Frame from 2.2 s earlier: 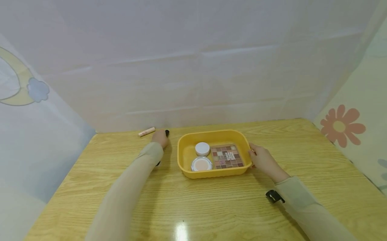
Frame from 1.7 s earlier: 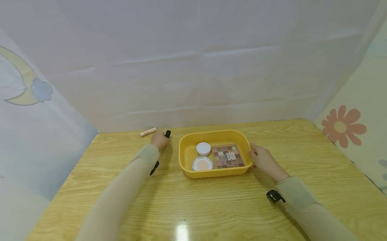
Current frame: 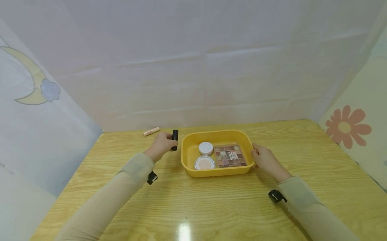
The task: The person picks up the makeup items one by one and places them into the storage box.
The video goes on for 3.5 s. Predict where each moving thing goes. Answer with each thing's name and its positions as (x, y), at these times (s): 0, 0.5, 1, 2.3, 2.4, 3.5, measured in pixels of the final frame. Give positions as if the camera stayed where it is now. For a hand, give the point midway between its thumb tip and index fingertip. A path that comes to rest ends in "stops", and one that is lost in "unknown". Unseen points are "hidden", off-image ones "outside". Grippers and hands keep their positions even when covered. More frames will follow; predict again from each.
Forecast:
black cosmetic tube: (175, 140) (181, 141) (187, 143) (200, 140) (202, 139) (214, 139)
left hand: (180, 140) (187, 143) (193, 145) (205, 142) (206, 141) (216, 140)

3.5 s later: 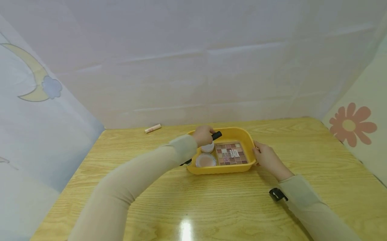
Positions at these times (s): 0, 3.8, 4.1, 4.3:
black cosmetic tube: (215, 137) (225, 140) stops

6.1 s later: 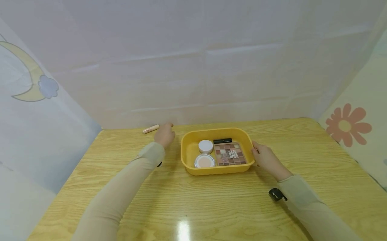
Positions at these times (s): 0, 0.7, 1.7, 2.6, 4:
left hand: (177, 129) (172, 131) (162, 132) (158, 131) (155, 133)

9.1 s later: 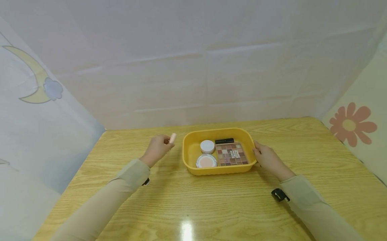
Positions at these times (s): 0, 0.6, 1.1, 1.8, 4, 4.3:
pale pink cosmetic tube: (172, 141) (175, 141) (178, 143) (185, 143) (194, 152) (194, 153)
left hand: (177, 143) (180, 143) (184, 143) (191, 144) (201, 154) (199, 155)

